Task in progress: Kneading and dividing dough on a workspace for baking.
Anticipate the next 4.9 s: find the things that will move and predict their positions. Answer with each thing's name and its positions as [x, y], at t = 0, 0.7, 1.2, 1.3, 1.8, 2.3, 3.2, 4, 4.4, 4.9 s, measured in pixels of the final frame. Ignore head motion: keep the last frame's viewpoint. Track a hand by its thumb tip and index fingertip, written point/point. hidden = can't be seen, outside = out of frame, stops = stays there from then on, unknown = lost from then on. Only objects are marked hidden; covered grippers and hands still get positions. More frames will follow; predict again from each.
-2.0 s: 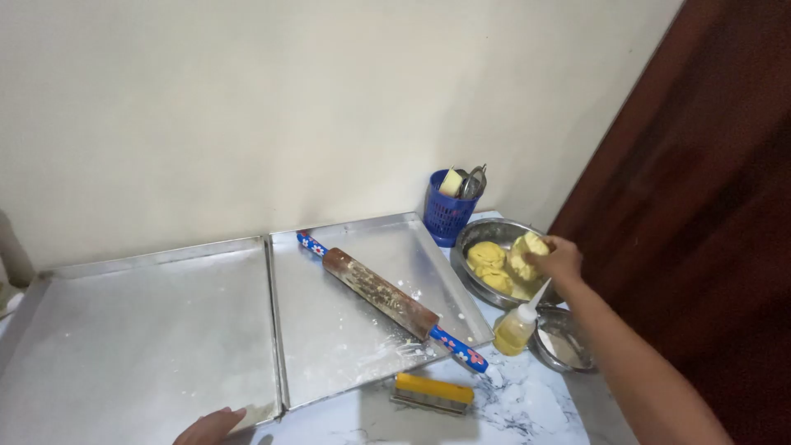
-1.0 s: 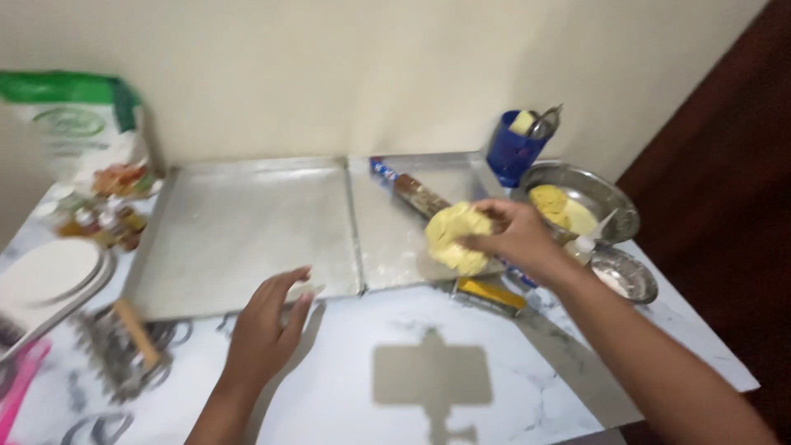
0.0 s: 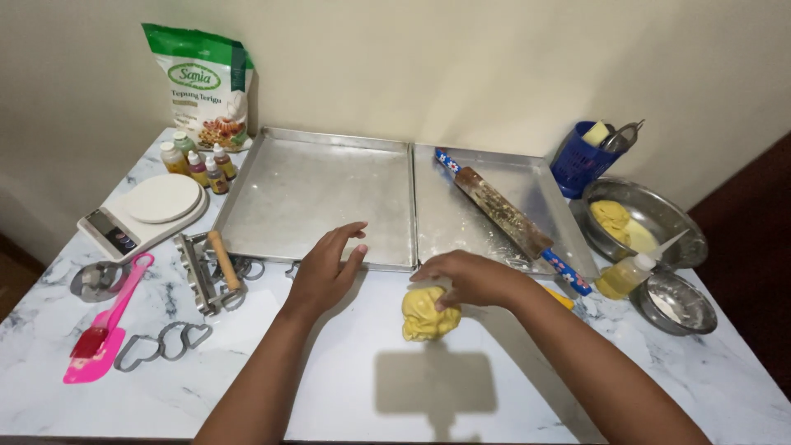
yellow dough lump: [428, 314] [416, 316] [422, 319] [419, 318] [409, 314] [413, 318] [415, 318] [425, 318] stops
left hand: [364, 245]/[363, 223] [371, 254]/[372, 230] [376, 257]/[376, 235] [378, 257]/[377, 236] [383, 268]/[383, 248] [384, 270]/[386, 249] [386, 271]/[388, 250] [379, 278]/[379, 256] [358, 288]/[354, 269] [367, 286]/[362, 268]
right hand: [438, 310]/[412, 279] [423, 325]/[413, 295] [439, 331]/[405, 294] [436, 328]/[406, 295] [425, 320]/[405, 287] [441, 325]/[425, 301] [458, 322]/[445, 300] [692, 303]/[682, 289] [671, 317]/[657, 302] [668, 308]/[659, 298]

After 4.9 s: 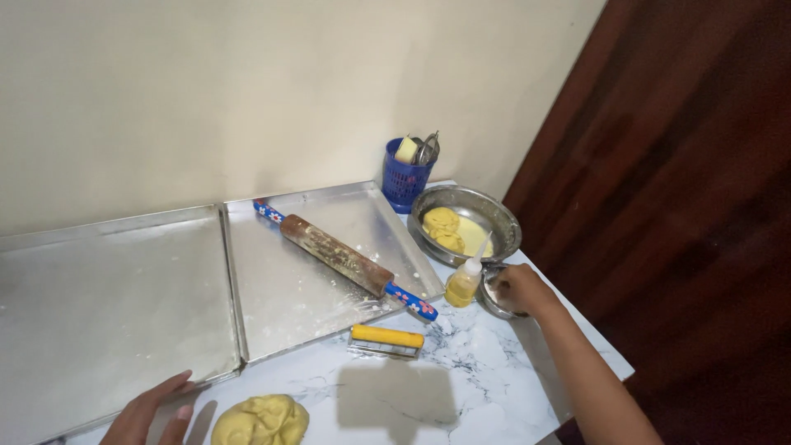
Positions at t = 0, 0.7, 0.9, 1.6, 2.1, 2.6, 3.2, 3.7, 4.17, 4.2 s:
yellow dough lump: [261, 424] [261, 424] [261, 424] [261, 424] [261, 424] [246, 432] [243, 441] [242, 435] [266, 415] [268, 415]
left hand: [190, 403]/[182, 379] [190, 405]/[186, 377] [192, 400]/[186, 370] [177, 406]/[177, 371] [161, 399]/[161, 364] [155, 402]/[157, 366] [159, 403]/[162, 366] [159, 401]/[161, 365] stops
right hand: [502, 296]/[494, 289] [499, 285]/[494, 278] [502, 278]/[501, 271] [472, 306]/[472, 299] [243, 387]/[226, 383] outside/[219, 426] [257, 442]/[219, 436] [257, 438]/[226, 429] [259, 408]/[227, 399] [260, 408]/[228, 398]

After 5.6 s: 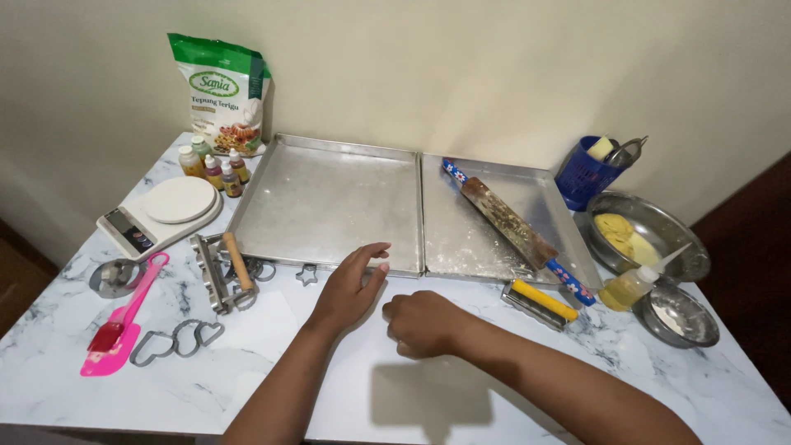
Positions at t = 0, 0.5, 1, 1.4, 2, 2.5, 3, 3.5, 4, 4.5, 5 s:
yellow dough lump: hidden [408, 333] [411, 318] [447, 312] [428, 305] [442, 325] [442, 328] [450, 328] [444, 336] [442, 333] [442, 330]
right hand: [407, 343]/[408, 339] [404, 349]/[402, 324] [415, 343]/[411, 305] [442, 308]/[436, 286] [437, 307]/[428, 278] [448, 335]/[430, 307] [456, 338]/[452, 320] [473, 328]/[444, 294] [461, 341]/[430, 322] [468, 333]/[433, 315] [466, 329]/[435, 317]

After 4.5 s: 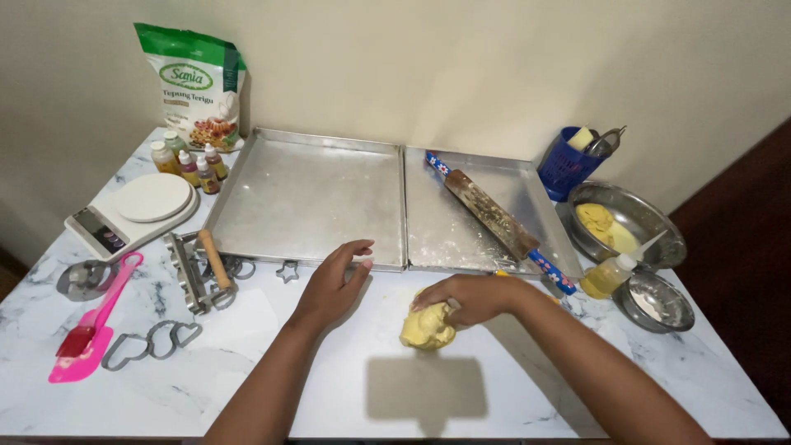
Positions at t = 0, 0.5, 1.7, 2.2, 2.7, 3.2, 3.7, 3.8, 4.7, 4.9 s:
yellow dough lump: [426, 324] [426, 321] [410, 316] [435, 315] [461, 313] [462, 316] [428, 324] [420, 326] [414, 333] [419, 334]
right hand: [452, 323]/[417, 307] [449, 319]/[418, 309] [416, 358]/[397, 338] [418, 333]/[403, 321] [473, 333]/[456, 313] [470, 336]/[467, 288] [443, 339]/[422, 304] [433, 343]/[413, 309] [392, 343]/[381, 311] [397, 339]/[387, 313]

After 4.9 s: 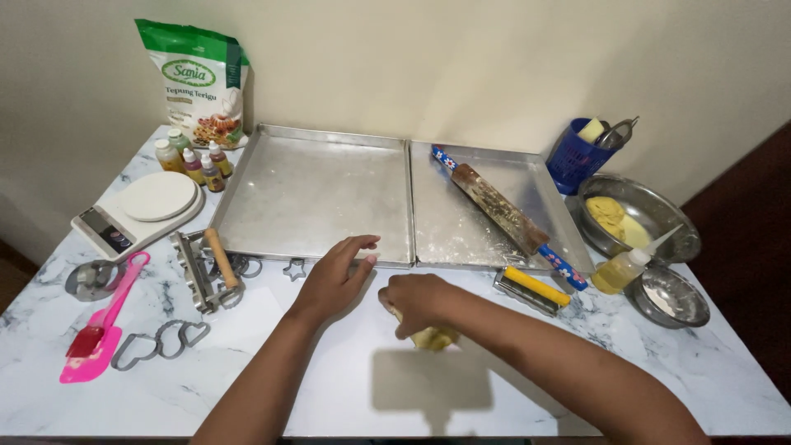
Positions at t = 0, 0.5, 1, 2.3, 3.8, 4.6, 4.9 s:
yellow dough lump: [428, 331] [448, 321] [455, 316] [432, 319] [428, 334] [431, 305] [416, 293]
left hand: [373, 257]/[375, 239] [375, 257]/[375, 239] [375, 259]/[375, 241] [396, 279]/[401, 260] [388, 271]/[392, 252] [384, 268]/[388, 250] [382, 268]/[386, 250]
right hand: [405, 336]/[394, 311] [443, 307]/[438, 297] [471, 323]/[453, 292] [435, 322]/[439, 297] [430, 345]/[414, 308] [434, 310]/[436, 288] [427, 307]/[428, 273]

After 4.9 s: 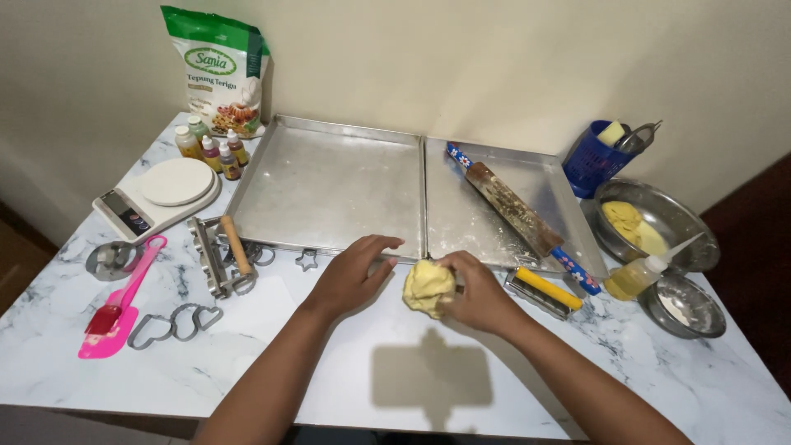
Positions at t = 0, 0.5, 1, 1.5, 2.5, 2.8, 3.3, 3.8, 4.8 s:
yellow dough lump: [428, 288] [449, 312] [436, 314] [436, 312] [418, 319] [430, 315] stops
left hand: [395, 262]/[399, 244] [395, 263]/[399, 246] [397, 265]/[401, 248] [396, 266]/[400, 248] [397, 266]/[401, 249] [397, 269]/[400, 251] [395, 269]/[394, 252] [379, 277]/[379, 258] [395, 275]/[390, 258]
right hand: [438, 302]/[440, 269] [456, 330]/[459, 288] [445, 324]/[443, 300] [462, 325]/[443, 289] [435, 327]/[406, 303] [471, 313]/[442, 263] [715, 299]/[702, 285] [672, 322]/[662, 301] [687, 305]/[677, 292]

